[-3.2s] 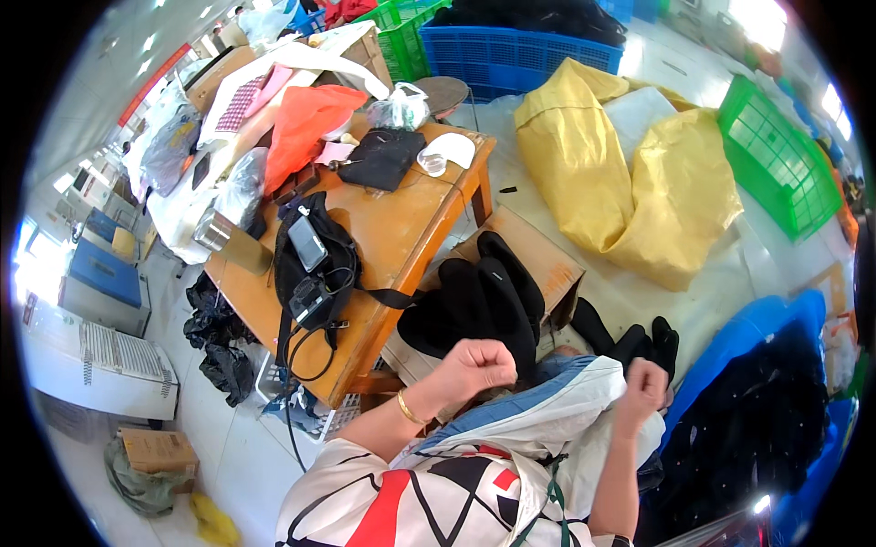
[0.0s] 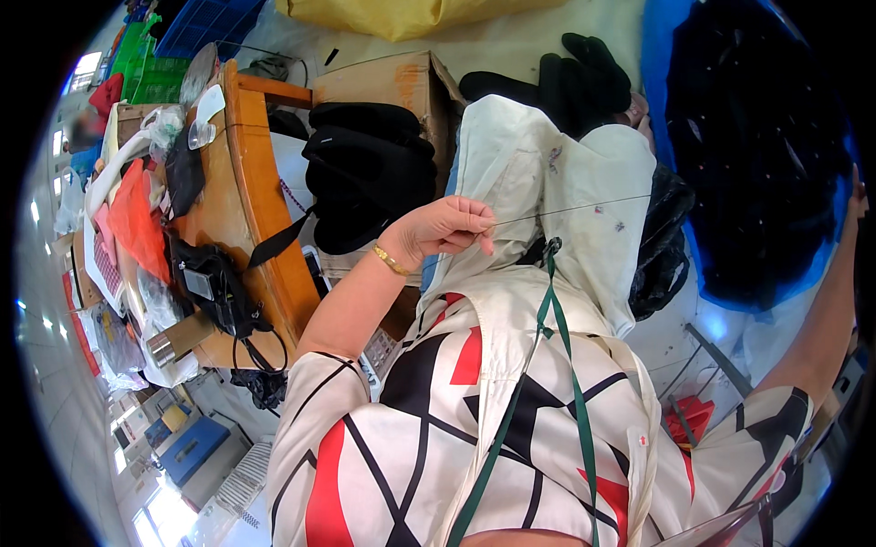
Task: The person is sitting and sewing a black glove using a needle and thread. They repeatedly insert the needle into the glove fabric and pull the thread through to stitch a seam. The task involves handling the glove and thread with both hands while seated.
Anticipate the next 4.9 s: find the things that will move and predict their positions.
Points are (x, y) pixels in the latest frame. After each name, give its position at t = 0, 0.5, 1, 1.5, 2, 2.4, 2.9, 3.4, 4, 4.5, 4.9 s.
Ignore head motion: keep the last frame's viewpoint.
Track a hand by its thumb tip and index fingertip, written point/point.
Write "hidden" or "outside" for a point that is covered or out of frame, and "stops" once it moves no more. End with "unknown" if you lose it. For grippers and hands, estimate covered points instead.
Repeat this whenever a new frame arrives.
black thread with needle: (589, 205) (587, 213) (589, 214) (591, 173) (587, 170) (589, 170) (588, 172) (576, 189) stops
small scissors on green strap: (542, 249) (542, 249) (542, 249) hidden hidden hidden hidden (560, 257) (480, 240) stops
left hand: (488, 221)/(486, 230) (485, 228)/(484, 237) (490, 228)/(489, 237) (483, 227)/(482, 235) (469, 231)/(470, 229) (488, 231)/(486, 225) (479, 222)/(479, 224) (467, 216)/(471, 219) stops

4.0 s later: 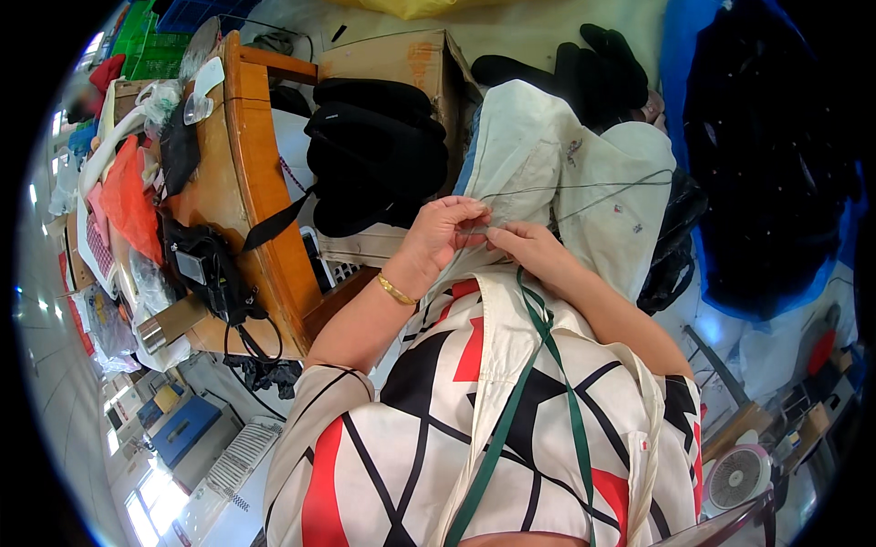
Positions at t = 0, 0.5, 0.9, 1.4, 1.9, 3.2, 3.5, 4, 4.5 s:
black thread with needle: (589, 186) (588, 183) (587, 183) (603, 184) (625, 179) (548, 184) (550, 201) (558, 197) (555, 184)
small scissors on green strap: (490, 230) (486, 229) (486, 229) (521, 226) (529, 242) stops
left hand: (476, 205)/(480, 205) (477, 206)/(483, 207) (477, 204)/(481, 206) (499, 226)/(498, 227) (444, 466)/(562, 422) (538, 173)/(533, 180) (551, 221)/(542, 225) (546, 202)/(526, 203) (521, 201)/(506, 193)
right hand: (491, 233)/(490, 249) (487, 233)/(489, 244) (486, 233)/(492, 244) (516, 235)/(513, 212) (559, 201)/(560, 204) (548, 193)/(555, 194) (556, 194)/(564, 196) (560, 190)/(565, 196) (581, 180)/(586, 189)

